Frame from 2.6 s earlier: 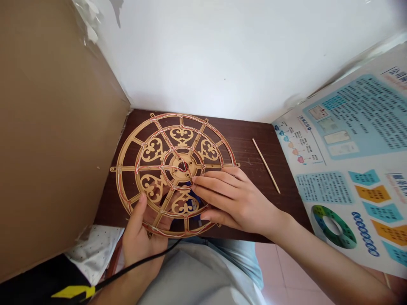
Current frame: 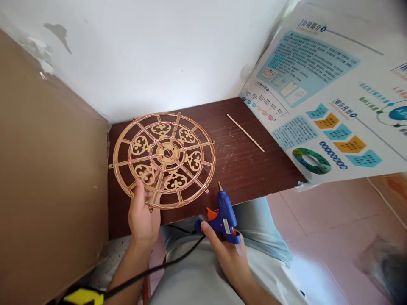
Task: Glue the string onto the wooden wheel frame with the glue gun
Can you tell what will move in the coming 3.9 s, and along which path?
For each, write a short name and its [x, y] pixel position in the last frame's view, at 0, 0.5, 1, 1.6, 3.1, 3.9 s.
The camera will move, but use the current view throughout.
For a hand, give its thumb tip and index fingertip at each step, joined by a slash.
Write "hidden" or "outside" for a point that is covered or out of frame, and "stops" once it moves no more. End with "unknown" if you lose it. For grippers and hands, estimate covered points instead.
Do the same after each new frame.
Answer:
round wooden wheel frame with red string: [167, 153] [165, 153] [163, 154] [162, 151] [148, 147] [147, 147]
blue hot glue gun: [225, 218] [188, 221] [179, 197] [176, 189] [177, 184] [178, 185]
left hand: [136, 177]/[150, 169] [137, 174]/[149, 169] [129, 173]/[142, 167] [140, 196]/[150, 178] [133, 173]/[131, 165] [132, 173]/[129, 164]
right hand: [204, 225]/[203, 213] [176, 234]/[172, 203] [173, 208]/[168, 190] [169, 199]/[164, 182] [169, 196]/[162, 188] [169, 197]/[162, 191]

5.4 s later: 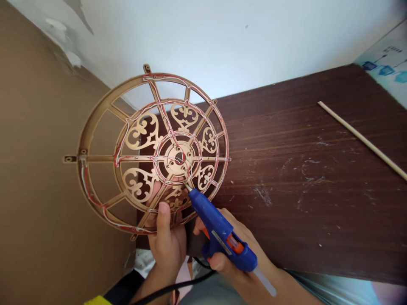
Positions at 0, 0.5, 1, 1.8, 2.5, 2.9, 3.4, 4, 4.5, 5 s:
round wooden wheel frame with red string: [179, 158] [178, 157] [179, 158] [178, 158] [175, 158] [174, 159] [176, 163] [183, 175] [184, 178] [193, 183]
blue hot glue gun: [220, 231] [218, 231] [219, 232] [217, 231] [217, 228] [217, 227] [225, 230] [212, 242] [208, 252] [214, 234]
left hand: [160, 198]/[152, 182] [159, 197]/[149, 181] [160, 201]/[152, 184] [157, 200]/[150, 182] [155, 199]/[147, 180] [153, 197]/[145, 179] [156, 197]/[151, 181] [154, 209]/[149, 191] [150, 216]/[149, 198] [118, 203]/[155, 186]
right hand: [212, 266]/[197, 236] [210, 264]/[197, 239] [209, 267]/[196, 238] [209, 262]/[199, 240] [207, 254]/[195, 233] [207, 254]/[199, 238] [214, 265]/[196, 205] [200, 300]/[186, 215] [188, 297]/[188, 228] [205, 278]/[190, 212]

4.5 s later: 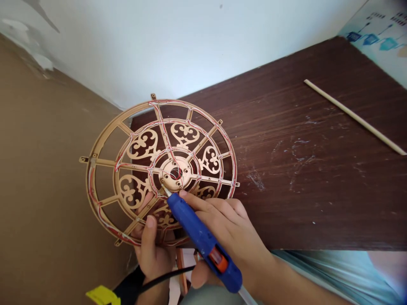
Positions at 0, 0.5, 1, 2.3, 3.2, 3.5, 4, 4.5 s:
round wooden wheel frame with red string: [176, 173] [182, 176] [185, 171] stops
blue hot glue gun: [202, 241] [207, 223] [202, 198] hidden [212, 221] [212, 221] [210, 221] [209, 220]
left hand: [145, 213]/[144, 197] [110, 204]/[148, 184] [139, 184]/[141, 176] [166, 199]/[177, 188] [176, 205]/[186, 187] stops
right hand: [183, 286]/[183, 220] [196, 266]/[184, 205] [193, 219]/[185, 189] unknown

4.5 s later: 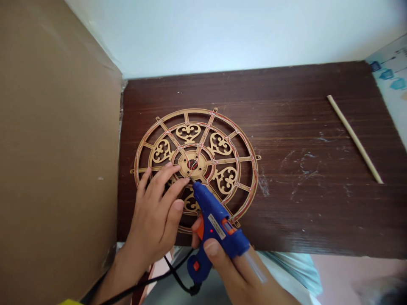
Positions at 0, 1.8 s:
blue hot glue gun: [215, 223] [233, 227]
right hand: [201, 240]/[188, 227] [202, 244]/[199, 221]

